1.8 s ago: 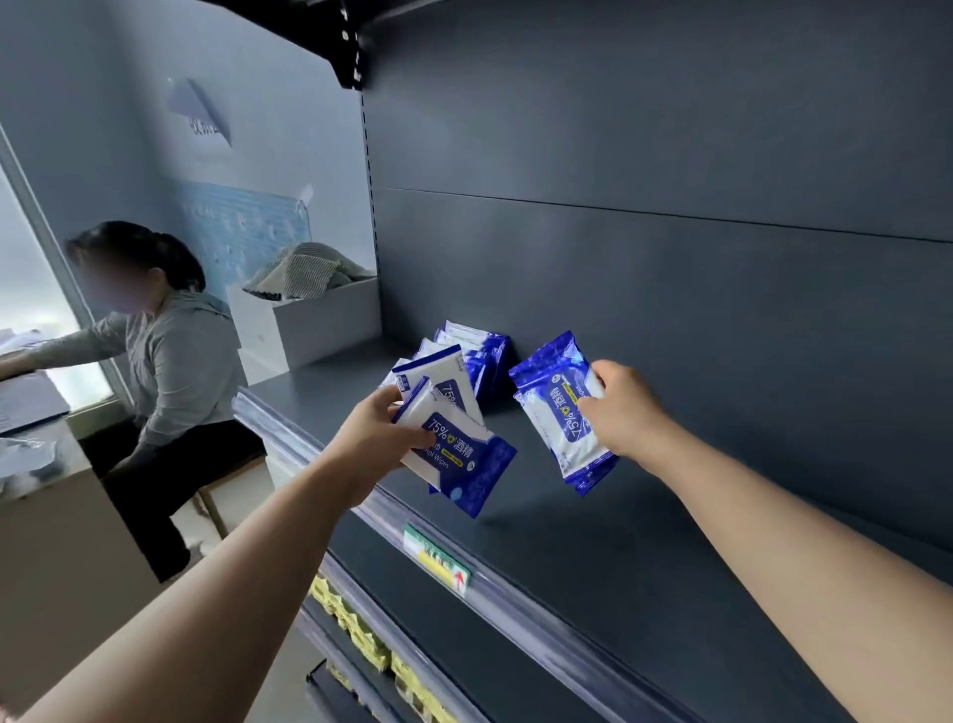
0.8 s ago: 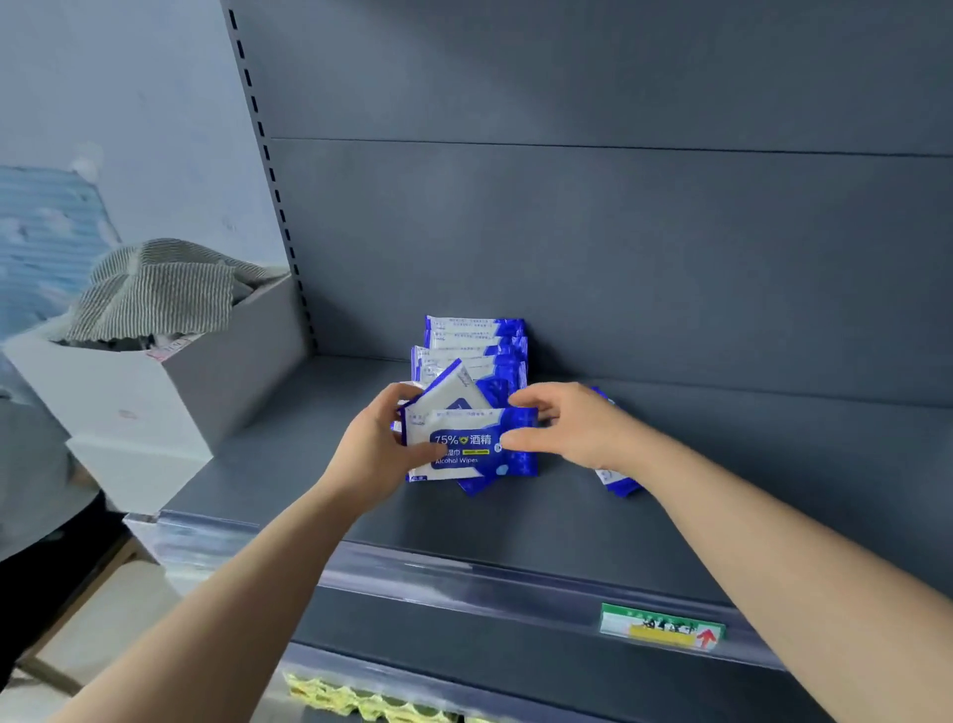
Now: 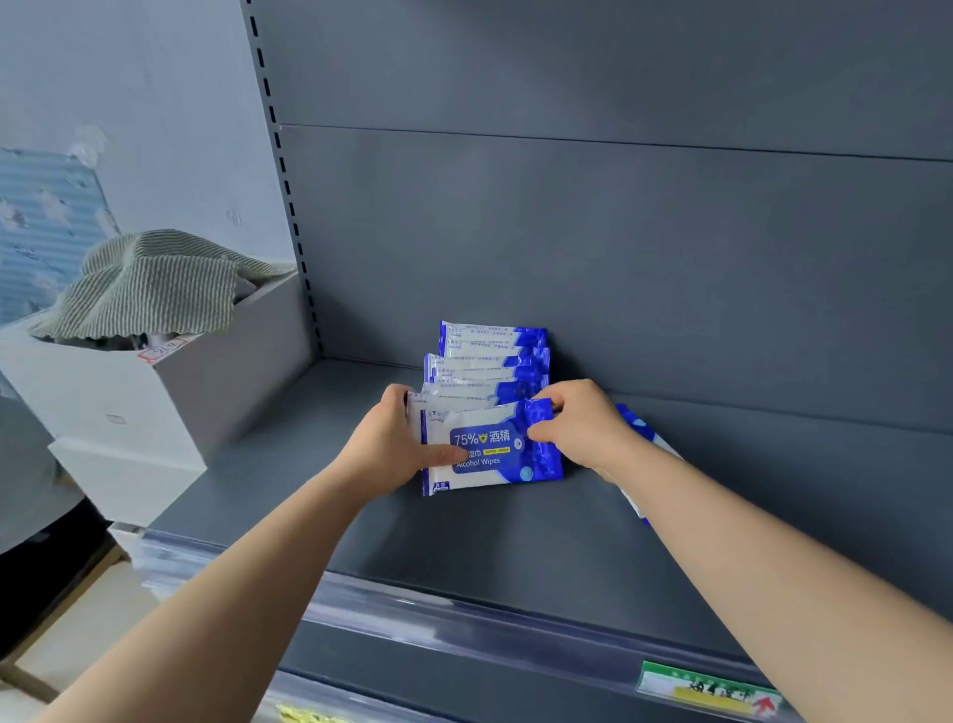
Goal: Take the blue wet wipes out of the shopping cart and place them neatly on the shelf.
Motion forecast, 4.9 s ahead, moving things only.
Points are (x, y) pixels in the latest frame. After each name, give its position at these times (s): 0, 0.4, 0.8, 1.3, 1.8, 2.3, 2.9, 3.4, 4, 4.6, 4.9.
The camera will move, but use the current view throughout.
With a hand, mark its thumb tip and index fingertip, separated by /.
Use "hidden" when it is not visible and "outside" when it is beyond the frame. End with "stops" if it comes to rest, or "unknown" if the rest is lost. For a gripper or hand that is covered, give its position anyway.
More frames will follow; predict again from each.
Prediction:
blue wet wipe packs: (488, 446) (489, 420) (489, 417) (458, 397) (458, 397) hidden hidden hidden hidden hidden hidden
blue wet wipe packs: (643, 444) (600, 432) (571, 386) (457, 396) (458, 406) (594, 364) (482, 424) (478, 434) (444, 431) (449, 441) (451, 432)
left hand: (466, 455)/(422, 410) (470, 424)/(426, 375) (466, 423)/(431, 386) (461, 422)/(454, 423) (484, 444)/(460, 424) (450, 405)/(466, 387) (479, 411)/(459, 386) (459, 437)/(460, 396) (458, 436)/(442, 380) (451, 467)/(443, 379) (440, 464)/(452, 367)
right hand: (534, 437)/(531, 425) (613, 446)/(657, 442) (623, 396)/(627, 388) (540, 394)/(552, 389) (557, 394)/(562, 393) (701, 358)/(701, 347) (497, 391)/(526, 374) (535, 470)/(570, 410) (500, 446)/(525, 406) (493, 455)/(538, 380) (495, 448)/(514, 367)

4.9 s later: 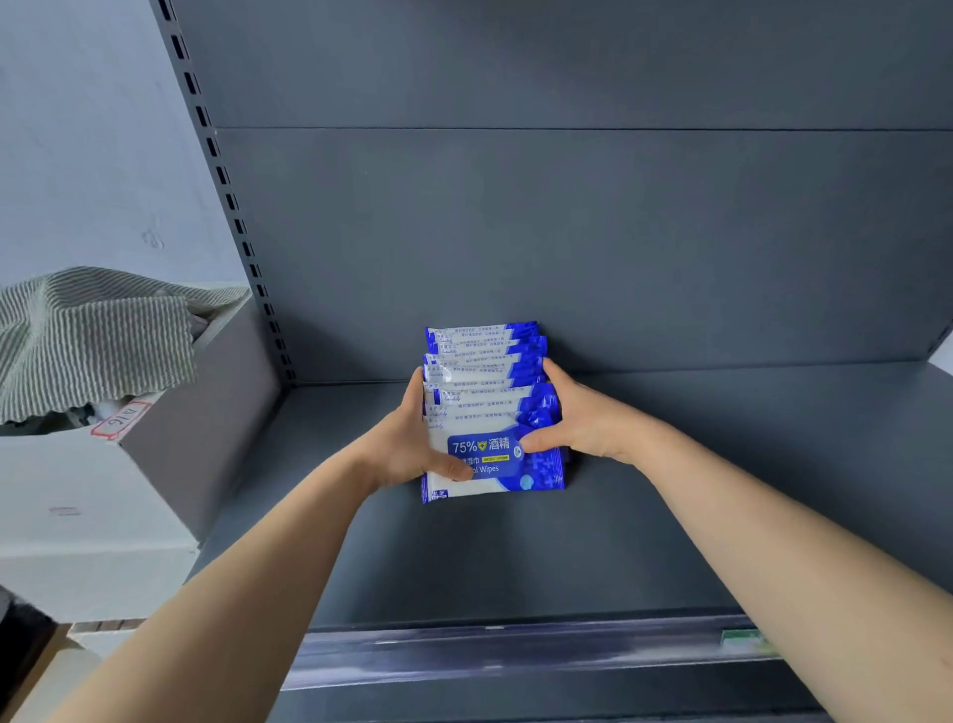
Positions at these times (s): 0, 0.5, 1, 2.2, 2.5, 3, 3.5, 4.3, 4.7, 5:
blue wet wipe packs: (491, 452) (506, 467) stops
left hand: (472, 483)/(457, 378) (479, 445)/(455, 376) (839, 517)/(831, 475) outside outside outside outside outside outside outside
right hand: (523, 455)/(518, 367) (562, 447)/(575, 386) (931, 516)/(924, 450) outside outside outside outside outside outside outside

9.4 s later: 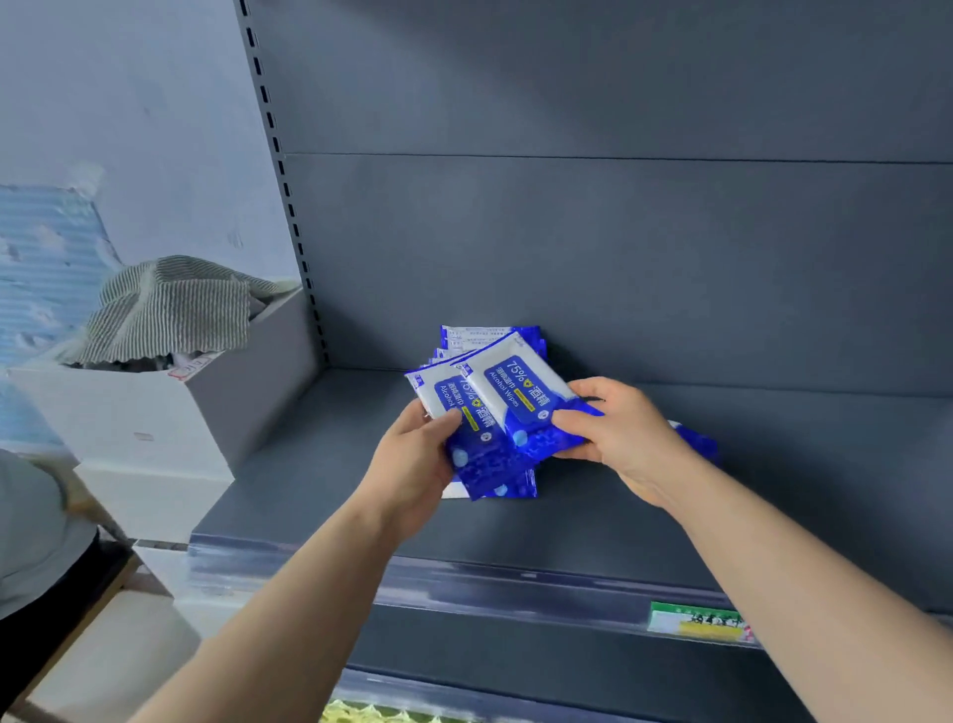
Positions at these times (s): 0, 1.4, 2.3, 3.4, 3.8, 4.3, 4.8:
blue wet wipe packs: (499, 407) (486, 445) (443, 423) hidden hidden hidden hidden
blue wet wipe packs: (694, 443) (638, 449) (517, 447) (471, 476) (473, 499) stops
left hand: (460, 420)/(475, 394) (467, 440)/(431, 412) (470, 459)/(452, 449) (450, 469)/(451, 426) (477, 385)/(456, 378) (478, 370)/(465, 363) (690, 410)/(678, 376)
right hand: (553, 417)/(553, 398) (619, 461)/(653, 444) (525, 445)/(529, 420) (488, 480)/(508, 426) (484, 444)/(503, 387) (480, 390)/(511, 367) (753, 441)/(766, 386)

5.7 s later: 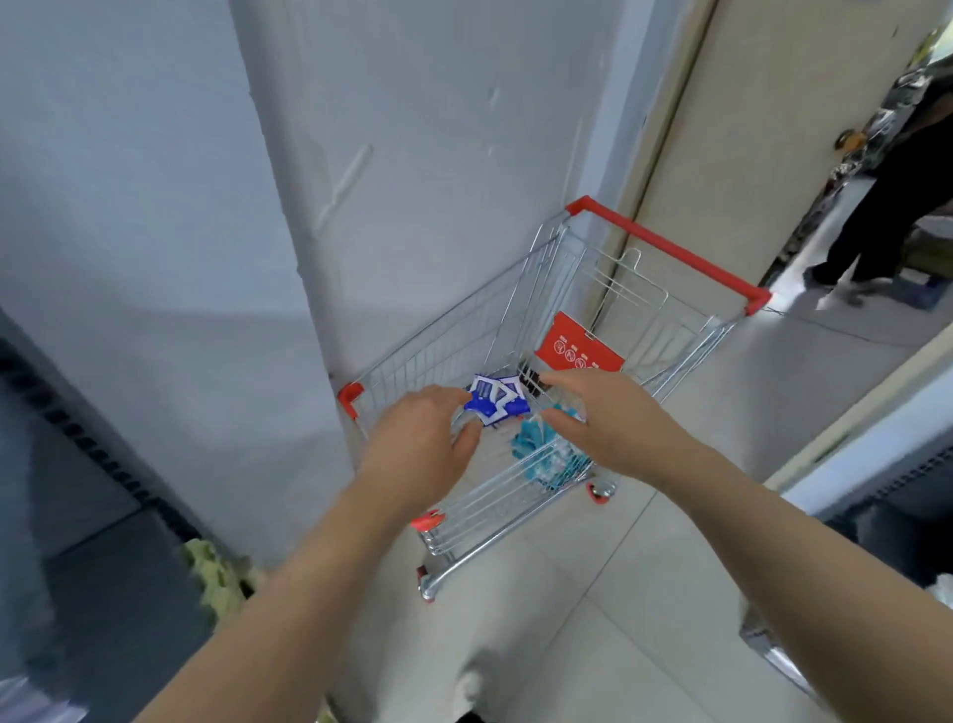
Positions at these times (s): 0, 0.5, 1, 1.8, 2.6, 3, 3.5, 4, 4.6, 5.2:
blue wet wipe packs: (485, 398) (485, 398) (485, 398) (481, 398) (483, 405) (486, 407) (468, 422) (470, 376) (442, 354) hidden
blue wet wipe packs: (511, 397) (511, 397) (511, 397) (510, 396) (520, 397) (511, 396) (508, 394) (499, 348) (468, 277) outside
left hand: (480, 415)/(471, 389) (501, 337)/(492, 334) (485, 372)/(477, 372) (477, 403)/(467, 399) (481, 404)/(474, 408) (483, 409)/(477, 408) (473, 418)/(459, 419) (468, 371)/(464, 366) (438, 344)/(427, 342) unknown
right hand: (538, 408)/(535, 374) (557, 321)/(552, 309) (530, 355)/(524, 351) (506, 387)/(500, 378) (528, 392)/(528, 389) (517, 393)/(518, 396) (511, 390)/(517, 388) (511, 345)/(512, 341) (490, 270)/(487, 260) outside

